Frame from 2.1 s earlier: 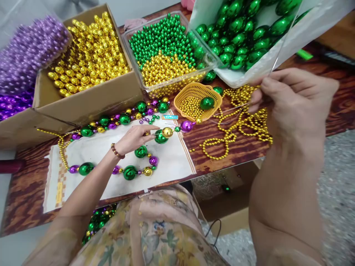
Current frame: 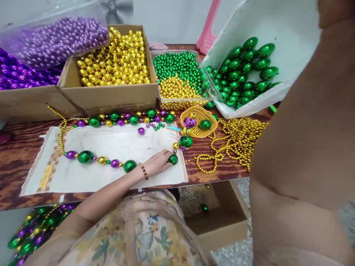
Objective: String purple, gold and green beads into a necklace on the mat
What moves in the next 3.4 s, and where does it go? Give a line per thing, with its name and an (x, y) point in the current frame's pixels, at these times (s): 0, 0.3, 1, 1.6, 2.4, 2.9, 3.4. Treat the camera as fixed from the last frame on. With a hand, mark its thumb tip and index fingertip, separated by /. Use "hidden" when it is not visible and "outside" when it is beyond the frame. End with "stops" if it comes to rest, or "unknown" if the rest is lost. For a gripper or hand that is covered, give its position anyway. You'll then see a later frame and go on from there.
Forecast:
purple, gold and green bead necklace: (130, 166) (125, 169) (124, 168) (129, 163) (121, 158) (121, 159) (129, 163)
long beading needle with thread: hidden hidden (157, 48) (93, 36) (49, 52) (33, 57) hidden
left hand: (171, 164)/(176, 155) (174, 174)/(181, 164) (177, 174)/(182, 160) (180, 173)/(182, 157) (133, 168)/(136, 158) (120, 146)/(115, 141) (108, 124)/(112, 127)

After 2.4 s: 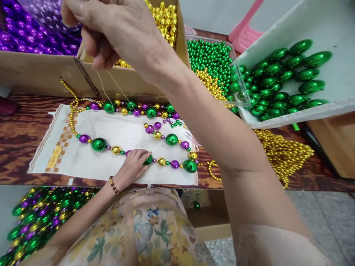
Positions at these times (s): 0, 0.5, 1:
long beading needle with thread: (98, 1) (65, 8) hidden
left hand: (148, 165)/(152, 154) (138, 139)/(133, 133) (128, 114)/(130, 117)
right hand: (66, 5)/(66, 20) (68, 28)/(66, 33) unknown

